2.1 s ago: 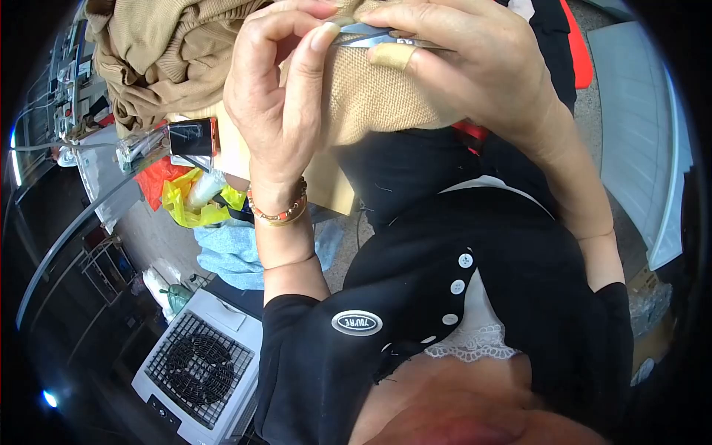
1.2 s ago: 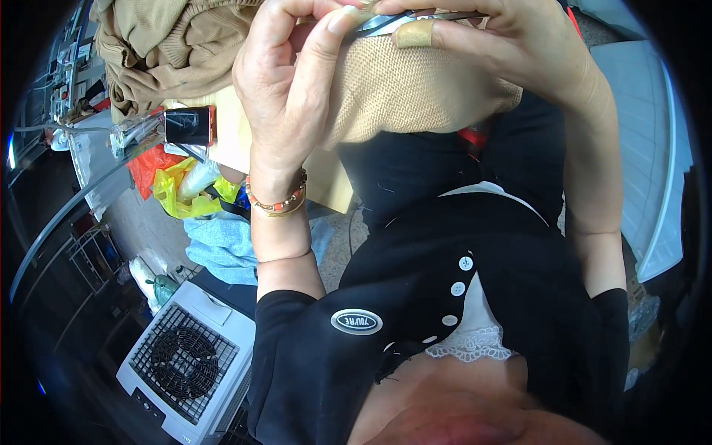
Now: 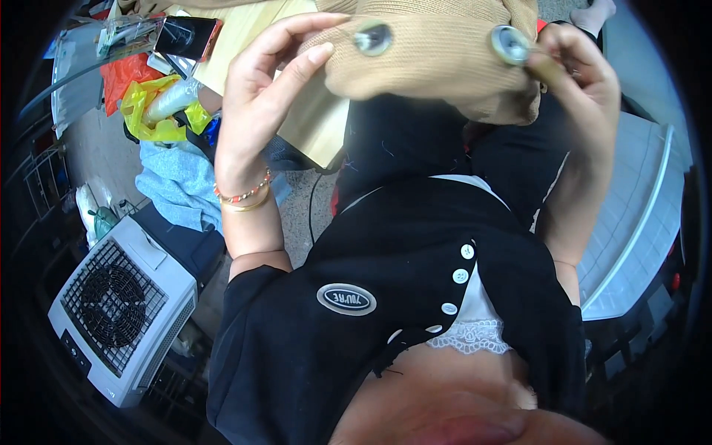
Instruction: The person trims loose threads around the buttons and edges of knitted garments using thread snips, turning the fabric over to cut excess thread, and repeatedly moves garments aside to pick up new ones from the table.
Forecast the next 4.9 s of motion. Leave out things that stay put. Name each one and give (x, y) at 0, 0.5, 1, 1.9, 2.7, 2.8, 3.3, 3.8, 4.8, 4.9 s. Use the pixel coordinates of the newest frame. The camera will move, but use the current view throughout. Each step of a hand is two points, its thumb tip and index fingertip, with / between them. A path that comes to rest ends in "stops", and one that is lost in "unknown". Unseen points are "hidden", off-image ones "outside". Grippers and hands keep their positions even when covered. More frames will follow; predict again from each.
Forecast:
metal thread snips: (562, 61) (547, 69) (526, 81) (504, 34) (522, 19) (510, 16) (496, 8) (503, 12) (484, 46) (458, 48)
tan knitted cardigan with buttons: (434, 61) (454, 49) (452, 53) (462, 53) (478, 47) (470, 46) (467, 45) (455, 34) (407, 44) (403, 44)
left hand: (328, 51)/(335, 20) (379, 15)/outside (396, 29)/(409, 9) outside outside outside outside outside (348, 53)/(340, 43) (344, 52)/(338, 42)
right hand: (537, 61)/(540, 53) (527, 15)/(526, 2) (502, 80)/(516, 38) (496, 54)/(507, 3) (506, 19)/outside (508, 28)/outside (524, 36)/(517, 1) (508, 18)/outside (466, 63)/(461, 8) (455, 70)/(439, 16)

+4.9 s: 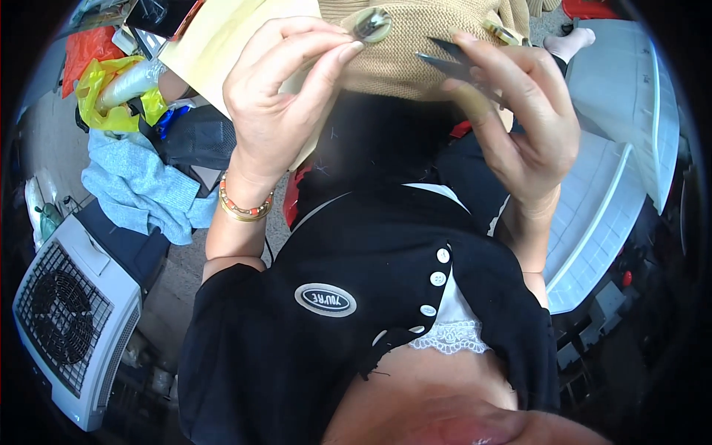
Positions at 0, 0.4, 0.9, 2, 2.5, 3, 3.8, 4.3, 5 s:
metal thread snips: (472, 70) (416, 49) (417, 27) (390, 19) (382, 17) (480, 28) (475, 32) (408, 18) (390, 1)
tan knitted cardigan with buttons: (412, 53) (391, 61) (389, 52) (375, 57) (378, 59) (401, 49) (404, 49) (389, 54) (394, 50)
left hand: (347, 51)/(344, 39) (320, 26)/(329, 14) (319, 12)/outside outside outside (311, 6)/outside (325, 21)/(337, 4) (333, 18)/outside (351, 14)/outside
right hand: (459, 89)/(466, 38) (420, 69)/(397, 18) (431, 48)/(408, 1) (428, 35)/outside (426, 33)/outside (463, 47)/outside (450, 44)/outside (440, 37)/outside (438, 11)/outside

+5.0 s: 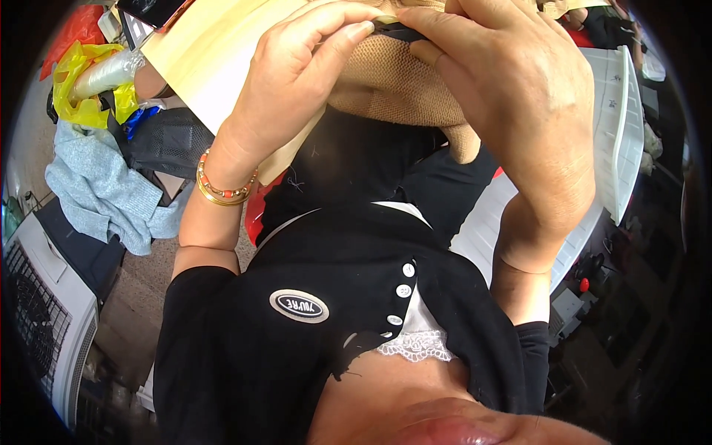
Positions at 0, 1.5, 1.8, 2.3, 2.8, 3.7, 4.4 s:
metal thread snips: (409, 34) (542, 121) (596, 160) (535, 130) (460, 149) (517, 104) (535, 116)
tan knitted cardigan with buttons: (395, 78) (437, 86) (471, 109) (470, 111) (456, 107) (477, 111) (503, 112)
left hand: (354, 34)/(369, 17) (321, 96)/(338, 60) (377, 79)/(400, 42) (417, 84)/(443, 69) (397, 86)/(433, 70) (425, 76)/(448, 73) (448, 39)/(453, 25)
right hand: (451, 52)/(428, 15) (516, 113)/(522, 98) (572, 141)/(577, 135) (517, 123)/(533, 103) (441, 145)/(463, 113) (494, 114)/(498, 101) (520, 122)/(555, 108)

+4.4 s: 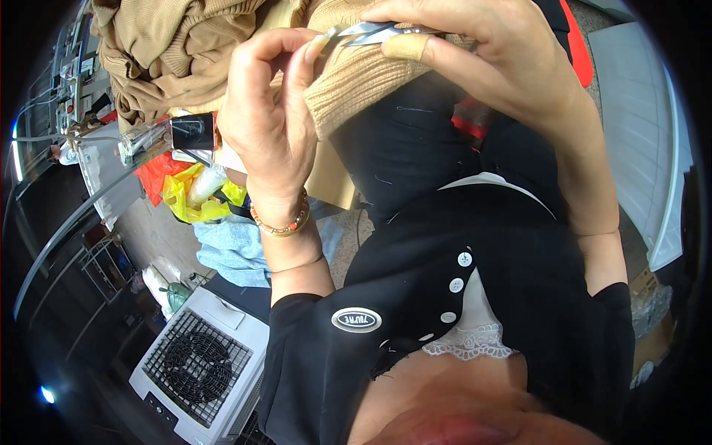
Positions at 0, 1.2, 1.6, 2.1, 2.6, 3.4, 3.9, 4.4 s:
metal thread snips: (392, 32) (374, 17) (369, 21) hidden hidden hidden hidden (602, 102)
tan knitted cardigan with buttons: (362, 69) (359, 68) (358, 73) (398, 42) (427, 25) (649, 122) (652, 175) hidden
left hand: (314, 44)/(300, 37) (304, 33)/(295, 25) (298, 28)/(292, 21) (233, 72)/(227, 63) (385, 68)/(379, 13) unknown
right hand: (404, 47)/(376, 6) (377, 26)/(354, 1) (374, 28)/(354, 7) outside outside unknown

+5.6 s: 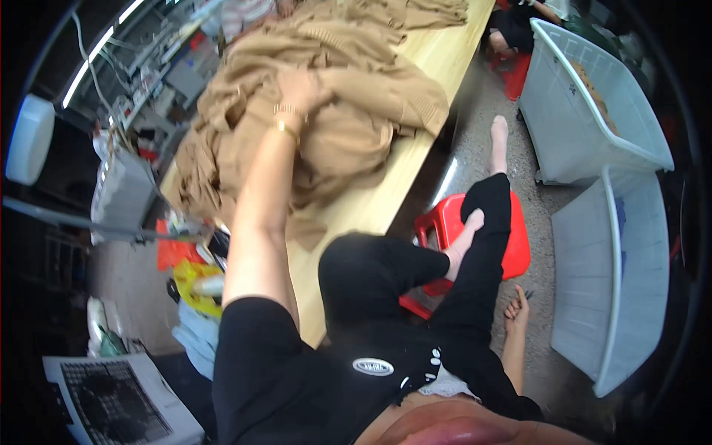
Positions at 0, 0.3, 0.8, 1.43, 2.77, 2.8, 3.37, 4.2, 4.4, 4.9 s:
metal thread snips: (526, 297) (535, 309) (531, 295) (498, 262) (501, 262) (501, 264) (503, 267) (492, 266) stops
left hand: (326, 89)/(313, 77) (324, 91)/(316, 82) (400, 251)/(421, 236) (319, 413)/(398, 416) (317, 396)/(384, 403) (319, 397)/(385, 403) (312, 357)/(362, 338) (325, 139)/(347, 113) (328, 136)/(348, 112) (337, 97)/(347, 76)
right hand: (520, 291)/(516, 285) (529, 301)/(525, 297) (525, 286)/(520, 283) (487, 257)/(486, 254) (490, 257)/(489, 258) (491, 257)/(489, 258) (493, 260)/(492, 259) (483, 258)/(483, 259) stops

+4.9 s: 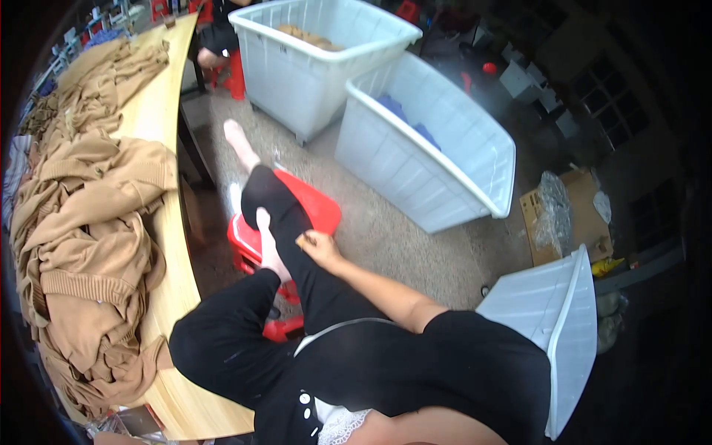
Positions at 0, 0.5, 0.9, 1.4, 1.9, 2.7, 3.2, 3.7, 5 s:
metal thread snips: (309, 239) (311, 234) (314, 229) (320, 223) (318, 226) (317, 240) (318, 238) (288, 238) (265, 275)
tan knitted cardigan with buttons: (89, 184) (89, 184) (89, 184) (89, 184) (89, 184) (100, 194) (71, 177) (120, 401) (221, 330)
right hand: (300, 238)/(302, 240) (299, 234)/(302, 238) (303, 232)/(303, 234) (309, 228)/(307, 230) (306, 230)/(305, 232) (307, 241)/(307, 241) (305, 239)/(305, 239) (269, 252)/(265, 210) (263, 279)/(241, 280)

